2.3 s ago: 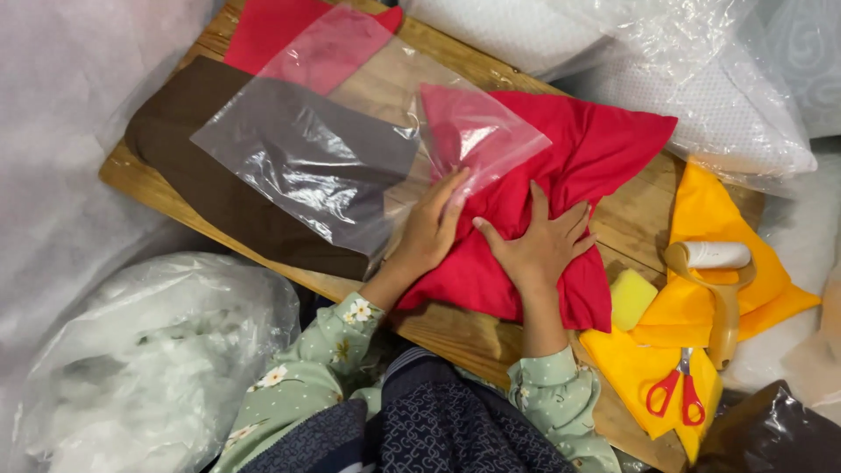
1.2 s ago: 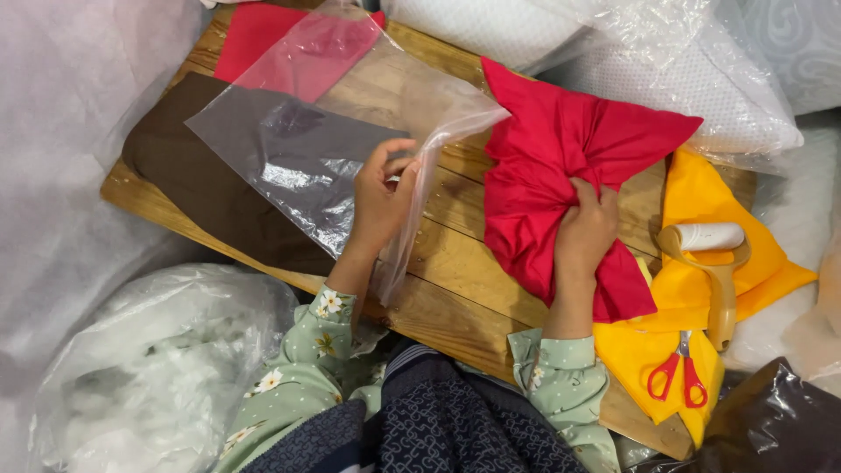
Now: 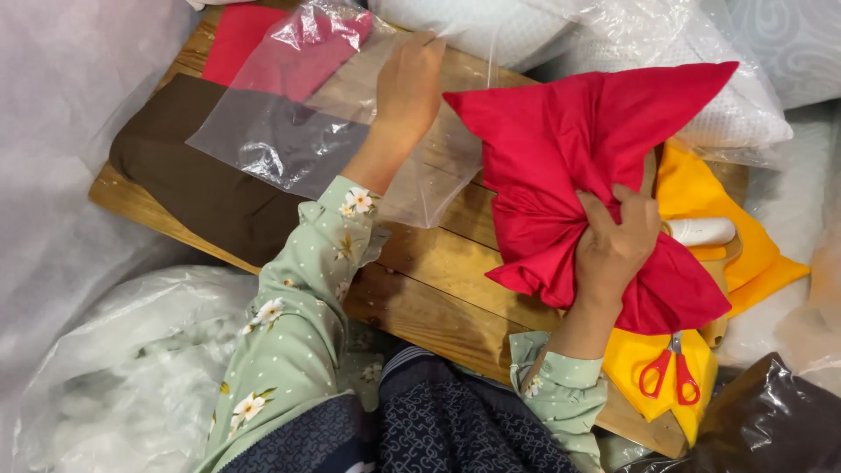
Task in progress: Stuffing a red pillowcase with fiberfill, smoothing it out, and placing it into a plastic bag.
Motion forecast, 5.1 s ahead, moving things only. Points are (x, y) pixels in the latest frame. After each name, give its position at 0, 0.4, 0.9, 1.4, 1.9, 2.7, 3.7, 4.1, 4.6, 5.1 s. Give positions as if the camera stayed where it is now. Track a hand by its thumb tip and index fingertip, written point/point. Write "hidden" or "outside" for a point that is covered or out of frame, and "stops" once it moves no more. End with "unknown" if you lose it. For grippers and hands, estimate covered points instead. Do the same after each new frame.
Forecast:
red stuffed pillow: (591, 197) (512, 218) (492, 237) (450, 257) (464, 246) (455, 265) (435, 199) (447, 249) (433, 237) (408, 253)
clear plastic zip bag: (344, 116) (321, 118) (356, 118) (351, 133) (448, 145) (412, 151) (404, 113) (402, 157) (397, 168) (372, 177)
left hand: (414, 78)/(447, 43) (439, 111)/(480, 83) (470, 179)/(506, 136) (471, 183)/(510, 154) (487, 254)/(516, 231) (400, 269)/(409, 240) (335, 207)/(345, 188) (364, 237)/(378, 229) (378, 291)/(394, 304) (419, 274)/(430, 244)
right hand: (607, 195)/(583, 191) (524, 233)/(492, 217) (492, 194)/(567, 136) (462, 232)/(451, 229) (481, 213)/(520, 175) (503, 282)/(532, 238) (464, 209)/(475, 191) (436, 266)/(469, 258) (415, 251)/(449, 225) (406, 290)/(420, 238)

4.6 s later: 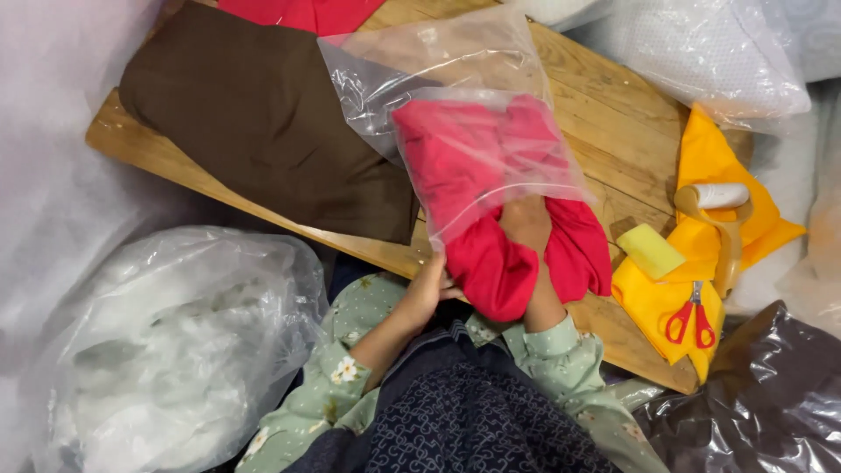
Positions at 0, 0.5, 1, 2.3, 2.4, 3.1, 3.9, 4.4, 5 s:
red stuffed pillow: (499, 197) (480, 212) (479, 120) (480, 71) (478, 66) (475, 86) (507, 137) (512, 132) (493, 131)
clear plastic zip bag: (460, 125) (453, 132) (478, 90) (496, 91) (490, 87) (485, 98) (517, 154) (511, 148) (493, 140)
left hand: (439, 251)/(448, 265) (498, 232)/(514, 202) (473, 222)/(484, 196) (462, 244)/(494, 214) (446, 249)/(493, 214) (429, 238)/(456, 212) (390, 273)/(397, 254) (528, 91)/(542, 39) (514, 89)/(505, 49)
right hand: (479, 211)/(514, 185) (467, 250)/(481, 198) (446, 140)/(482, 97) (467, 85)/(460, 30) (422, 69)/(463, 13) (406, 223)/(394, 188) (554, 325)/(548, 313) (546, 92)/(566, 44) (526, 93)/(540, 63)

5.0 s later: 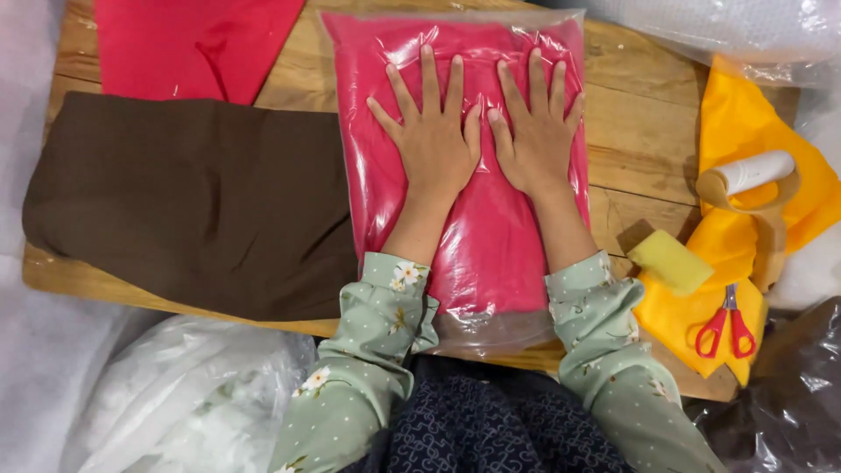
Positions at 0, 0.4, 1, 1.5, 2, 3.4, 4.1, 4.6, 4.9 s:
red stuffed pillow: (463, 160) (469, 151) (473, 202) (473, 230) (473, 230) (508, 109) (500, 108) stops
clear plastic zip bag: (463, 177) (468, 168) (474, 219) (473, 245) (473, 245) (506, 127) (499, 123) stops
left hand: (477, 107)/(457, 59) (476, 103)/(455, 57) (470, 258)/(438, 206) (433, 319)/(410, 267) (374, 359)/(380, 350) (494, 181)/(493, 167) (483, 154)/(483, 144) (478, 152)/(477, 149) (480, 159)/(478, 151)
right hand: (493, 111)/(504, 65) (494, 110)/(506, 67) (487, 267)/(519, 216) (543, 293)/(574, 254) (458, 373)/(457, 350) (528, 235)/(552, 196) (543, 230)/(552, 218) stops

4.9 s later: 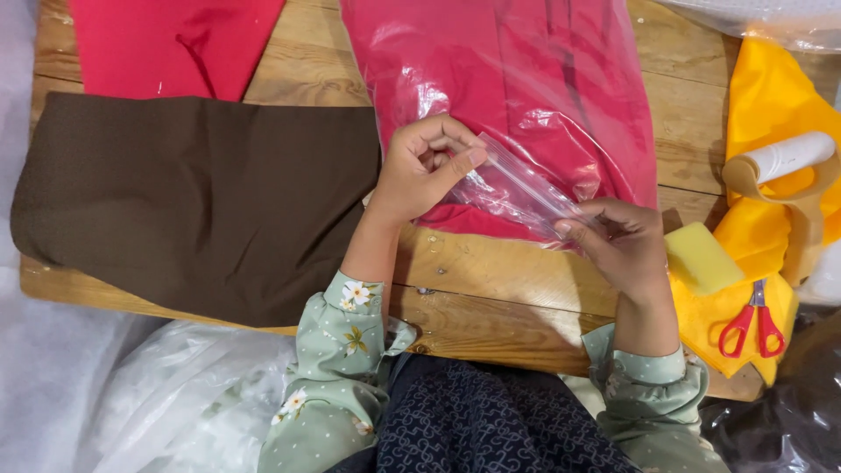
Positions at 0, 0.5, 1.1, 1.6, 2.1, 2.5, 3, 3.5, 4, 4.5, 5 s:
red stuffed pillow: (506, 89) (507, 90) (510, 91) (515, 93) (530, 103) (531, 106) (531, 106) (532, 105) (533, 107) (536, 108) (531, 101)
clear plastic zip bag: (506, 104) (507, 105) (508, 106) (516, 109) (528, 121) (529, 123) (529, 124) (530, 123) (529, 123) (532, 124) (527, 119)
left hand: (486, 153)/(483, 143) (495, 165)/(487, 143) (509, 189)/(507, 132) (538, 205)/(547, 168) (538, 206)/(540, 197) (544, 213)/(545, 204) (549, 216)/(552, 207) (552, 220)/(554, 214) (534, 203)/(530, 197) (538, 228)/(524, 138) (540, 217)/(540, 199)
right hand: (555, 223)/(562, 213) (553, 223)/(560, 213) (556, 224)/(564, 213) (548, 227)/(566, 195) (549, 221)/(550, 221) (554, 222)/(553, 226) (550, 217)/(552, 218) (553, 218)/(555, 223) (560, 217)/(560, 220) (568, 213)/(572, 212) (567, 215)/(571, 215)

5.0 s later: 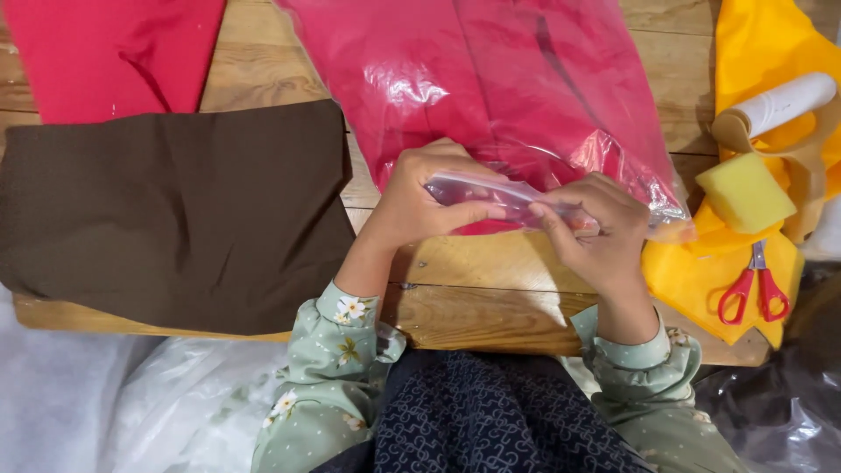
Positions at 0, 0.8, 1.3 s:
left hand: (503, 204)/(500, 186) (521, 208)/(522, 195) (518, 202)/(520, 197)

